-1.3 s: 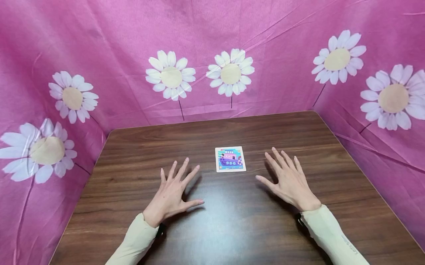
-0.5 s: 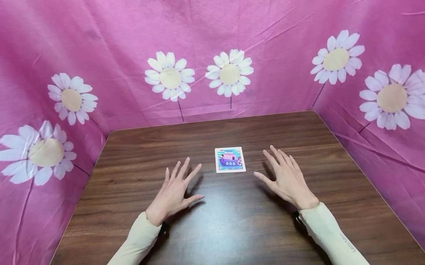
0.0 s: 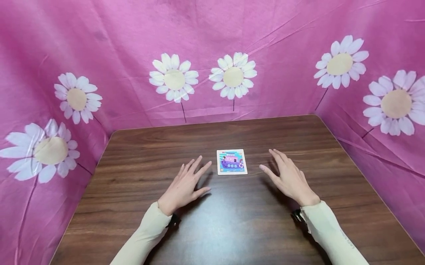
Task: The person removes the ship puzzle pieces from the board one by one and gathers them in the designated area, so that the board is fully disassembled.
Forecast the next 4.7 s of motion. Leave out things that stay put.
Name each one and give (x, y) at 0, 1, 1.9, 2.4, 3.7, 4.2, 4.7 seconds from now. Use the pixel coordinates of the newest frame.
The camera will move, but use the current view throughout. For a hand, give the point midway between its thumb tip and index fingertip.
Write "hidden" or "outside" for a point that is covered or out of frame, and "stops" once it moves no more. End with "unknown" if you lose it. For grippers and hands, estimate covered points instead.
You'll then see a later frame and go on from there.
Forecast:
teal and white striped corner puzzle piece: (223, 155) (223, 155) (223, 155) (223, 155) (219, 163) (219, 163) (233, 155)
left hand: (215, 177) (242, 182) (239, 194) (240, 199) (239, 200) unknown
right hand: (272, 158) (268, 156) (240, 163) (232, 164) (224, 165) (223, 164) (236, 155)

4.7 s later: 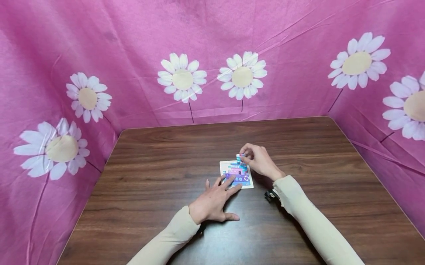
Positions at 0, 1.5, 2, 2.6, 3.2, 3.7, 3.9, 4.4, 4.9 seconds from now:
teal and white striped corner puzzle piece: (240, 158) (260, 156) hidden hidden (260, 156) stops
right hand: (244, 157) (266, 150) (254, 145) (244, 157) (234, 169) (235, 168) (235, 168) (235, 167) (241, 161)

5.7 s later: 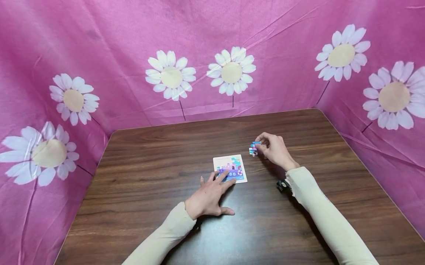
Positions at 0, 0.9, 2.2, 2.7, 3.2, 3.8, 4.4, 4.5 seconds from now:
blue puzzle piece with ship cabin windows: (256, 145) (264, 149) stops
right hand: (261, 144) (269, 147) (262, 142) (250, 147) (240, 160) (238, 165) stops

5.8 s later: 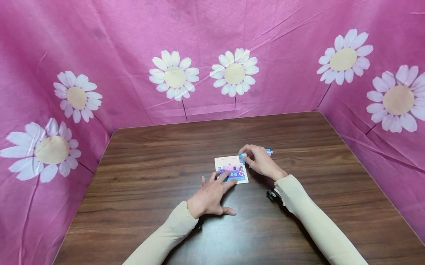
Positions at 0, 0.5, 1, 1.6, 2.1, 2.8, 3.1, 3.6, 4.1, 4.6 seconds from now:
sky blue corner puzzle piece: (242, 157) (257, 151) (270, 148) (276, 150) stops
left hand: (242, 198) (242, 198) (242, 198) (242, 197) (242, 192) (240, 200) (238, 203) stops
right hand: (246, 157) (263, 151) (276, 147) (283, 148) (284, 150) (284, 148) (282, 145) (260, 149) (244, 156) (232, 165)

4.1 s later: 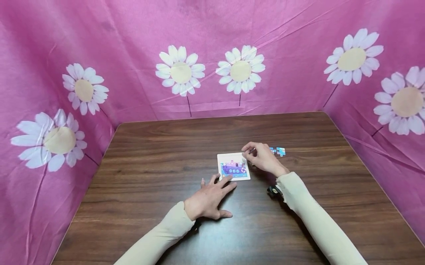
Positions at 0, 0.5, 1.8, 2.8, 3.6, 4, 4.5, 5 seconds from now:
puzzle piece with purple ship bow: (225, 167) (225, 167) (226, 167) (236, 157) (259, 158) stops
right hand: (247, 154) (235, 163) (233, 166) (243, 156) (266, 156) (267, 160) (267, 161) (266, 158)

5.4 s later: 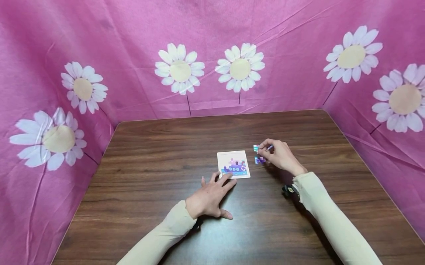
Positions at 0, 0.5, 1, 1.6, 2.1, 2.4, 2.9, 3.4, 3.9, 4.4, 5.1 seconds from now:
pink and purple ship body puzzle piece: (233, 164) (233, 164) (233, 164) (233, 164) (234, 164) (233, 164) (233, 164) (234, 163) (234, 162) (246, 159) (264, 152)
right hand: (264, 151) (256, 148) (245, 153) (239, 160) (238, 161) (239, 161) (239, 160) (237, 161) (237, 161) (250, 158) (270, 153)

